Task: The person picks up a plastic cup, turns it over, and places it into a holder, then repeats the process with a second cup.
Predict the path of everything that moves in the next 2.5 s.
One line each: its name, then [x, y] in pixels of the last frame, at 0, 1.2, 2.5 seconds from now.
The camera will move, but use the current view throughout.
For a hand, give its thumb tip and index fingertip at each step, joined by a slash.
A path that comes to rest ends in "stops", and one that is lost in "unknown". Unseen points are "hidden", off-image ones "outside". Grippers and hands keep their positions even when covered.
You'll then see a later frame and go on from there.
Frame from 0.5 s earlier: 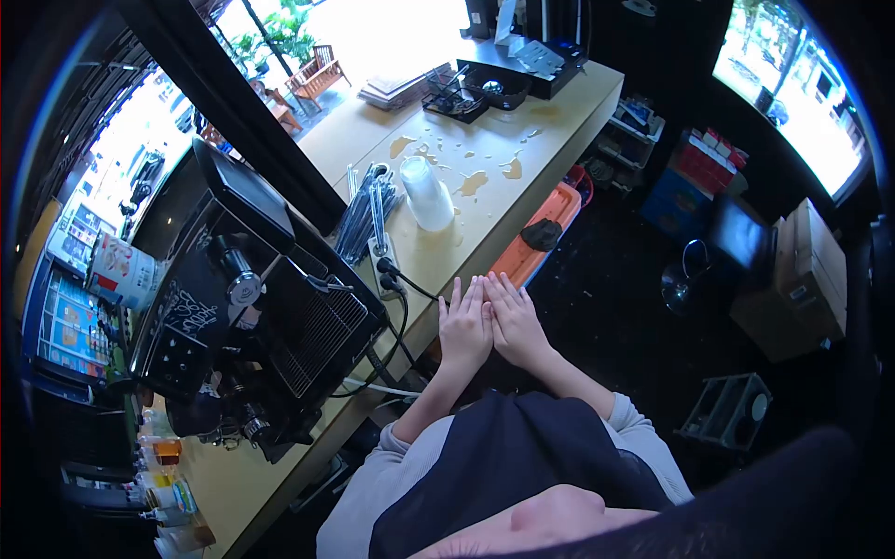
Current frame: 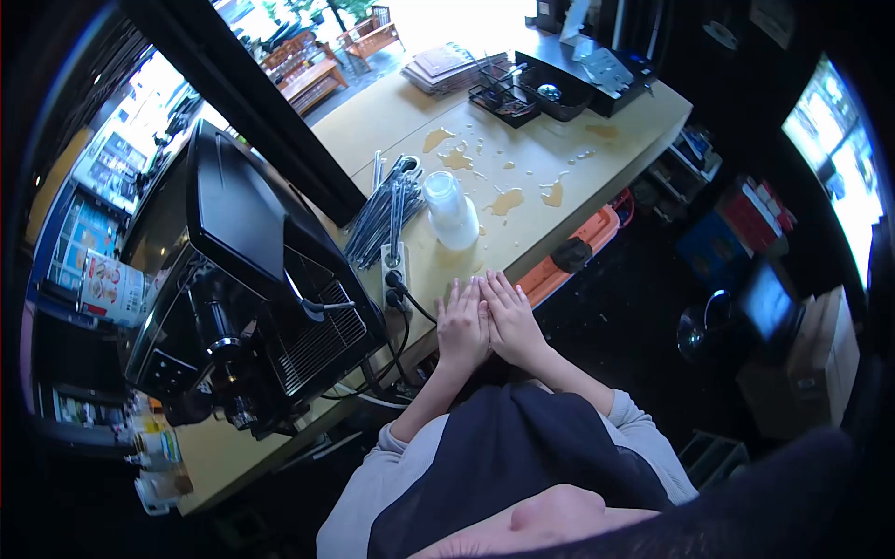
left hand: [484, 301]/[476, 277] [474, 223]/[429, 212] [474, 215]/[429, 212]
right hand: [488, 308]/[482, 275] [435, 216]/[433, 168] [427, 208]/[428, 170]

